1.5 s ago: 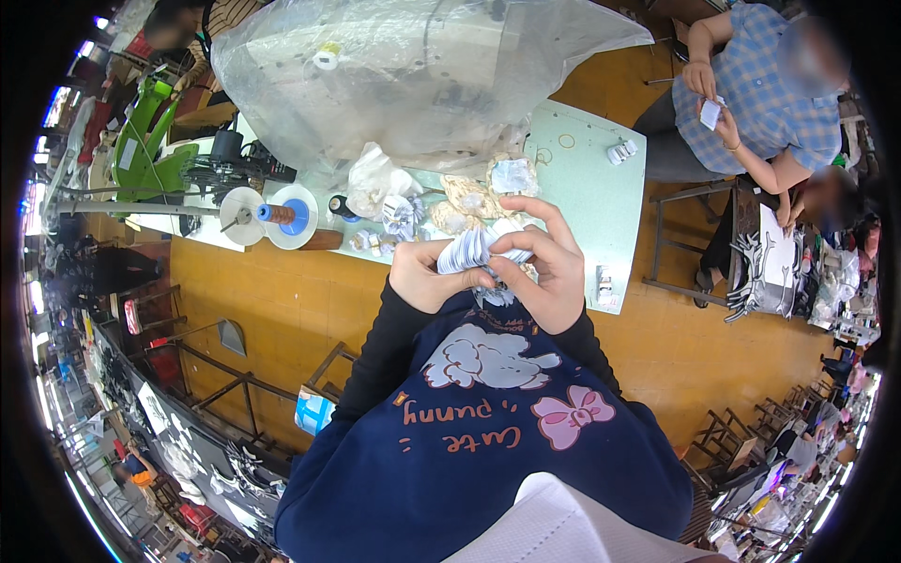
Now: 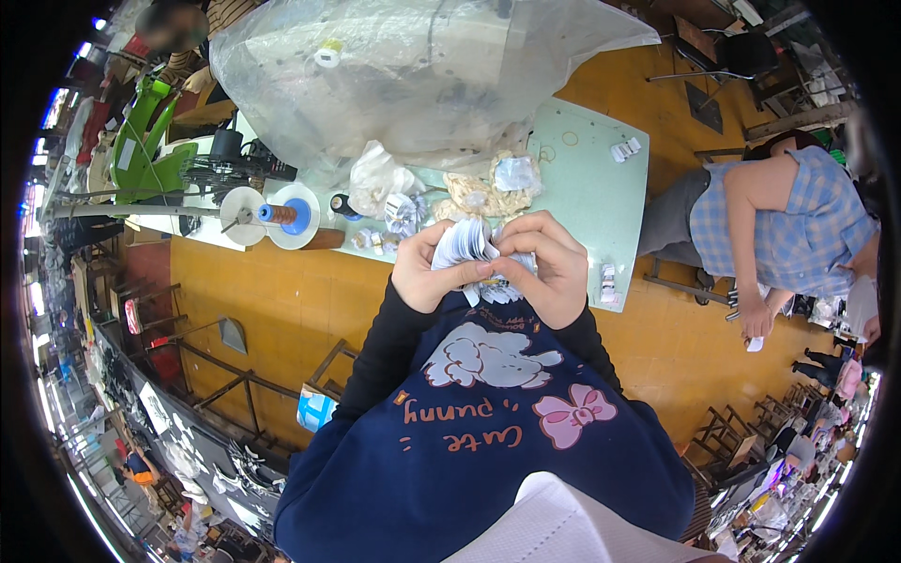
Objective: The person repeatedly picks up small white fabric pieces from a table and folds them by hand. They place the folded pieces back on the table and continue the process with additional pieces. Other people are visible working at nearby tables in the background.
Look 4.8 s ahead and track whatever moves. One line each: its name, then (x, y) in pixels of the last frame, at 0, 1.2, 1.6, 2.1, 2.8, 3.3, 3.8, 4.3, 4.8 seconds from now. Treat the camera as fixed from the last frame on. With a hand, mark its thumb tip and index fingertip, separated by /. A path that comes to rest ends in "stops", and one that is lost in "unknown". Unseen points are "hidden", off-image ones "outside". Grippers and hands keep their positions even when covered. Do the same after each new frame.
large bundle of white fabric labels: (476, 251) (484, 245) (481, 245) (481, 248) (482, 253) (483, 253) (493, 261) stops
left hand: (487, 268)/(478, 240) (498, 264)/(482, 244) (495, 267)/(479, 244) (496, 274)/(481, 246) (499, 279)/(482, 256) (507, 282)/(485, 250) (501, 278)/(495, 238) (498, 273)/(498, 232) (493, 277)/(496, 232)
right hand: (494, 265)/(502, 252) (509, 251)/(503, 236) (511, 246)/(494, 236) (500, 257)/(504, 241) (502, 253)/(498, 242) (505, 257)/(504, 247) (509, 269)/(500, 263) (498, 274)/(502, 264) (508, 263)/(509, 255)

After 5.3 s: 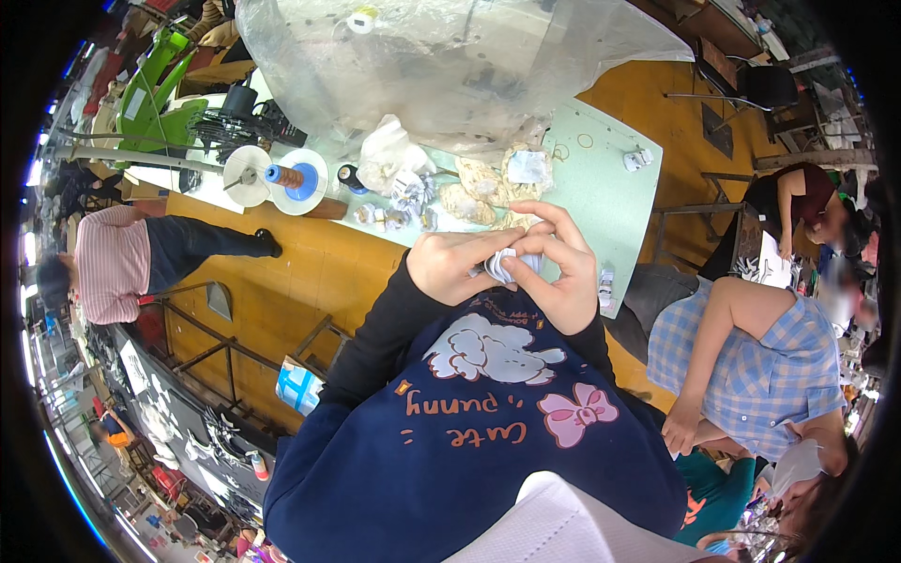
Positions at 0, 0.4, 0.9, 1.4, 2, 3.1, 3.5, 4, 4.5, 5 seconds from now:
large bundle of white fabric labels: (507, 265) (471, 284) (470, 285) (477, 265) (480, 257) (475, 286) (465, 292) (466, 257) (509, 224) (509, 223)
small bundle of blue-white labels: (408, 190) (408, 190) (408, 190) (408, 190) (408, 190) (408, 190) (408, 190) (408, 190) (411, 198) (463, 238)
left hand: (501, 271)/(516, 229) (501, 311)/(512, 252) (497, 344)/(503, 251) (508, 323)/(504, 237) (494, 317)/(493, 229) (495, 311)/(496, 240) (508, 302)/(500, 232) (476, 227)/(467, 212) (413, 214)/(393, 205) (461, 256)/(452, 236)
right hand: (509, 265)/(512, 252) (512, 286)/(501, 284) (510, 300)/(513, 294) (515, 298)/(516, 285) (522, 285)/(523, 287) (520, 314)/(524, 302) (512, 300)/(519, 290) (515, 275)/(523, 249) (523, 265)/(539, 244) (519, 269)/(533, 246)

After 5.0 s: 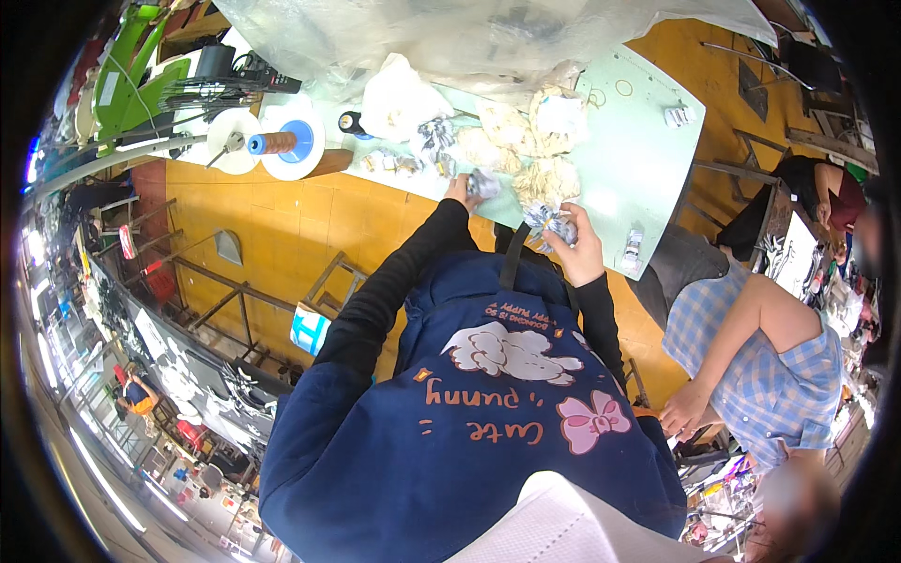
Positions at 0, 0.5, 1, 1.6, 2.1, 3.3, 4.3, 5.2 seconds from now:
large bundle of white fabric labels: (550, 227) (561, 231) (517, 189) (582, 230) (582, 230) hidden hidden hidden
slim bundle of white printed labels: (632, 246) (632, 246) (632, 246) (627, 249) (626, 236) (626, 295) (642, 309) (618, 264)
left hand: (480, 202)/(470, 179) (432, 167)/(439, 148) (445, 185)/(449, 171) (462, 182)/(470, 170) (552, 217)/(558, 205) (554, 230)/(579, 182) (525, 211)/(540, 170) (545, 200)/(566, 164)
right hand: (546, 233)/(562, 208) (554, 233)/(570, 211) (501, 194)/(516, 182) (603, 249)/(631, 252) (598, 237)/(599, 226) (576, 253)/(589, 220) (560, 262)/(585, 237) (592, 228)/(596, 204)

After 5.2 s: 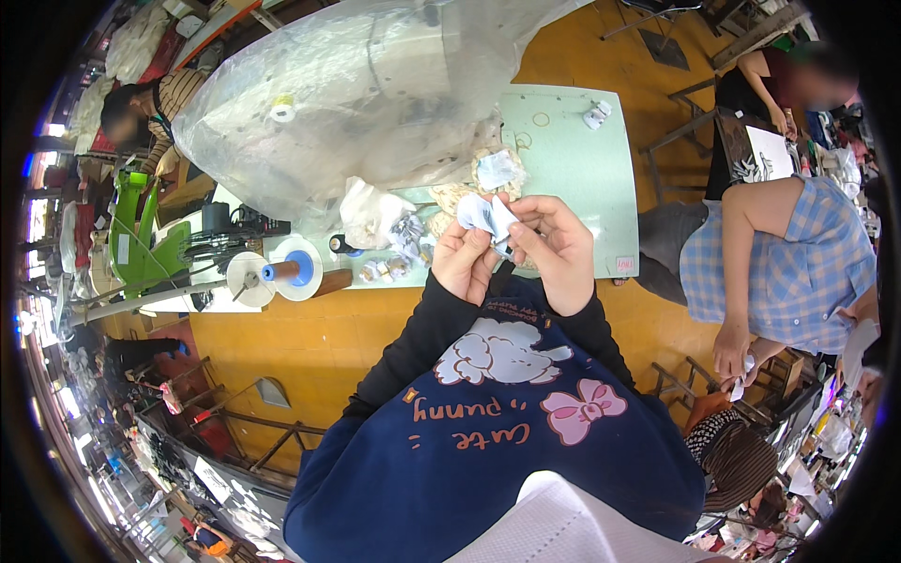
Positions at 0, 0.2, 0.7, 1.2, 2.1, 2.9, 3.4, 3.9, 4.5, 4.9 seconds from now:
slim bundle of white printed labels: (486, 221) (490, 229) (496, 254) (504, 252) (500, 243) (507, 238) (500, 231) (499, 224) (494, 227) (491, 224)
left hand: (479, 229)/(486, 198) (489, 243)/(491, 203) (499, 258)/(504, 226) (499, 253)/(507, 222) (498, 254)/(503, 210) (498, 255)/(497, 205) (489, 252)/(490, 212) (490, 242)/(500, 221) (488, 241)/(498, 245) (469, 226)/(494, 227)
right hand: (516, 229)/(510, 211) (518, 239)/(509, 229) (512, 262)/(516, 244) (514, 257)/(521, 226) (512, 246)/(512, 227) (509, 248)/(516, 240) (517, 230)/(526, 229) (523, 211)/(522, 200) (512, 229)/(504, 207) (513, 243)/(515, 238)

